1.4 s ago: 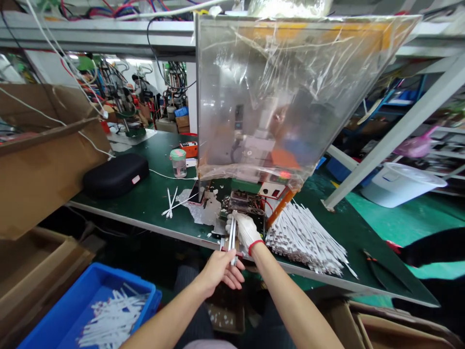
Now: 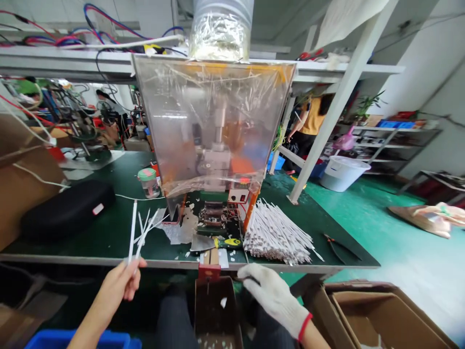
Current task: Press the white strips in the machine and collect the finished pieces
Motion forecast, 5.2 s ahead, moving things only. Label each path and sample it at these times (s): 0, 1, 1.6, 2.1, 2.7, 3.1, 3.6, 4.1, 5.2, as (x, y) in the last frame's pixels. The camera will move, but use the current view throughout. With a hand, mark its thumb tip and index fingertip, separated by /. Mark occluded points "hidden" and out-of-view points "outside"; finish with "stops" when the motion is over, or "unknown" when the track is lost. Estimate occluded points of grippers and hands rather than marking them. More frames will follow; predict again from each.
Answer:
pair of white strips: hidden hidden (253, 228) (227, 240) (209, 246) stops
left hand: (141, 259)/(144, 267) (158, 280)/(159, 280) (237, 272)/(242, 278) (225, 272)/(225, 293) (216, 269)/(217, 278) (213, 265)/(216, 285) (213, 265)/(216, 284) (211, 258)/(220, 281) (210, 258)/(220, 281)

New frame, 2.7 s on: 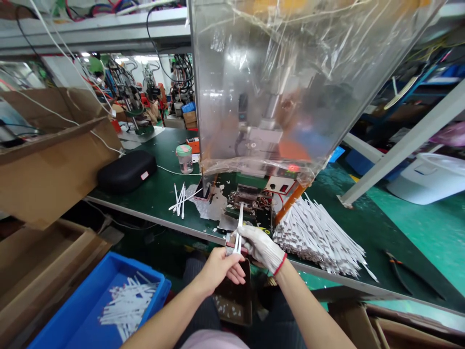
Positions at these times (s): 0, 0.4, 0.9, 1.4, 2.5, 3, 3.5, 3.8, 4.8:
pair of white strips: (239, 230) (238, 230) (238, 230) (237, 231) (237, 232) (238, 251) (216, 276) (197, 244) hidden
left hand: (245, 253)/(243, 261) (242, 249)/(241, 266) (242, 248)/(242, 266) (241, 242)/(246, 264) (239, 241)/(246, 264) (237, 270)/(240, 292) (208, 310)/(204, 338) (187, 268)/(188, 282) (215, 283)/(212, 294)
right hand: (237, 227)/(237, 236) (236, 225)/(236, 232) (235, 226)/(235, 231) (235, 208)/(235, 213) (236, 208)/(235, 212) (240, 216)/(238, 223) unknown

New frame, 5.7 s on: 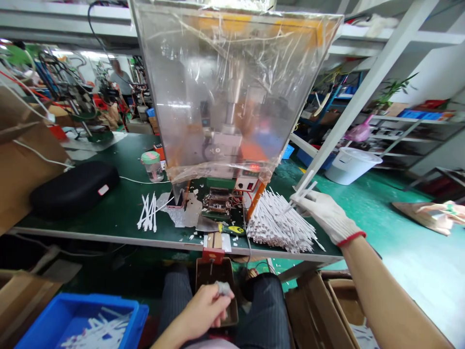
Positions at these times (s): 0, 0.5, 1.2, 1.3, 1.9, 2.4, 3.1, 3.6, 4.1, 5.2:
pair of white strips: (301, 195) (244, 232) (231, 233) (230, 232) (225, 233) (219, 231) (214, 231) (214, 230) (214, 234) (215, 235)
left hand: (230, 296)/(232, 297) (235, 259)/(238, 267) (223, 261)/(219, 266) (223, 263)/(220, 265) (225, 265)/(224, 270) (224, 259)/(226, 269) (219, 252)/(221, 270) (219, 251)/(222, 268) (217, 245)/(224, 263) (220, 245)/(225, 265)
right hand: (290, 198)/(291, 203) (241, 229)/(238, 226) (227, 222)/(228, 225) (226, 222)/(227, 225) (222, 223)/(225, 228) (217, 227)/(219, 238) (212, 228)/(212, 232) (212, 225)/(213, 230) (213, 219)/(212, 223) (215, 210)/(213, 216)

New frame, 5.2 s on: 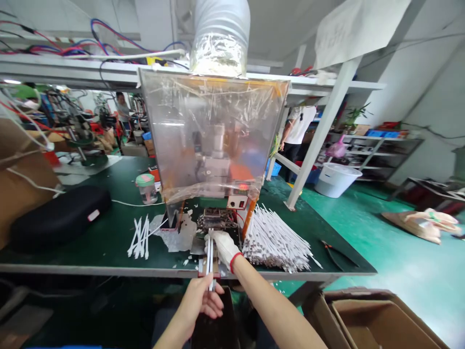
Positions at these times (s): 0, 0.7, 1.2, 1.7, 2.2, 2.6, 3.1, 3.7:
pair of white strips: (210, 258) (212, 271) (217, 282) (217, 292) (220, 285) (212, 255) (208, 254) (208, 252)
left hand: (215, 268)/(222, 292) (211, 297)/(215, 322) (201, 323)/outside (209, 331)/outside (217, 327)/outside (214, 284)/(218, 303) (212, 278)/(217, 293) (212, 274)/(217, 297)
right hand: (210, 231)/(207, 237) (215, 238)/(211, 245) (242, 227)/(241, 241) (251, 267)/(250, 278) (219, 288)/(215, 294) (209, 252)/(209, 257) (204, 250)/(208, 254) (205, 247)/(207, 251)

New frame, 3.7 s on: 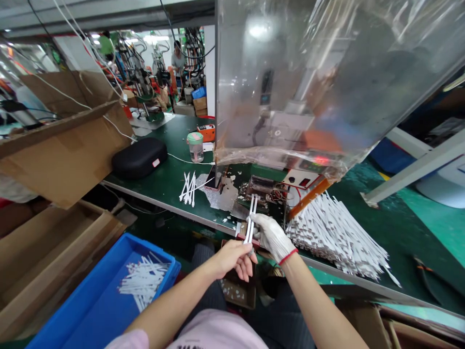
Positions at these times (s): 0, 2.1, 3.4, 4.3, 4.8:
pair of white strips: (251, 221) (235, 274) hidden hidden hidden
pair of white strips: hidden hidden (356, 210) (308, 229) (283, 233)
left hand: (254, 243)/(254, 261) (225, 305)/(227, 320) (221, 253)/(219, 253) (280, 263)/(277, 268) (275, 264)/(264, 275)
right hand: (248, 215)/(249, 220) (339, 212)/(335, 228) (344, 218)/(354, 219) (295, 236)/(285, 232) (269, 248)/(265, 247)

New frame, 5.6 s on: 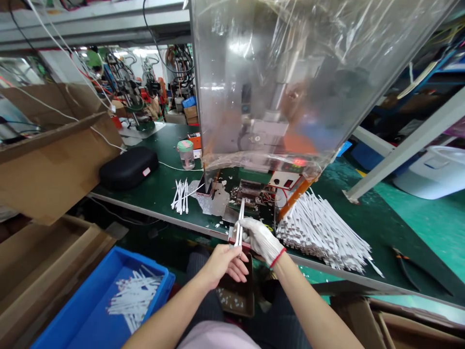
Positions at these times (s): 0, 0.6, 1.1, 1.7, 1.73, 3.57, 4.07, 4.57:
pair of white strips: (240, 225) (240, 224) (239, 225) (240, 228) (240, 230) (244, 285) (177, 193) hidden
left hand: (244, 245)/(246, 261) (244, 244)/(246, 261) (245, 244)/(247, 260) (244, 234)/(250, 259) (245, 234)/(250, 259) (224, 298)/(216, 328) (182, 205)/(181, 212) (195, 231)/(194, 229)
right hand: (238, 222)/(240, 225) (238, 218)/(240, 222) (239, 218)/(239, 221) (239, 203)/(238, 206) (240, 203)/(238, 206) unknown

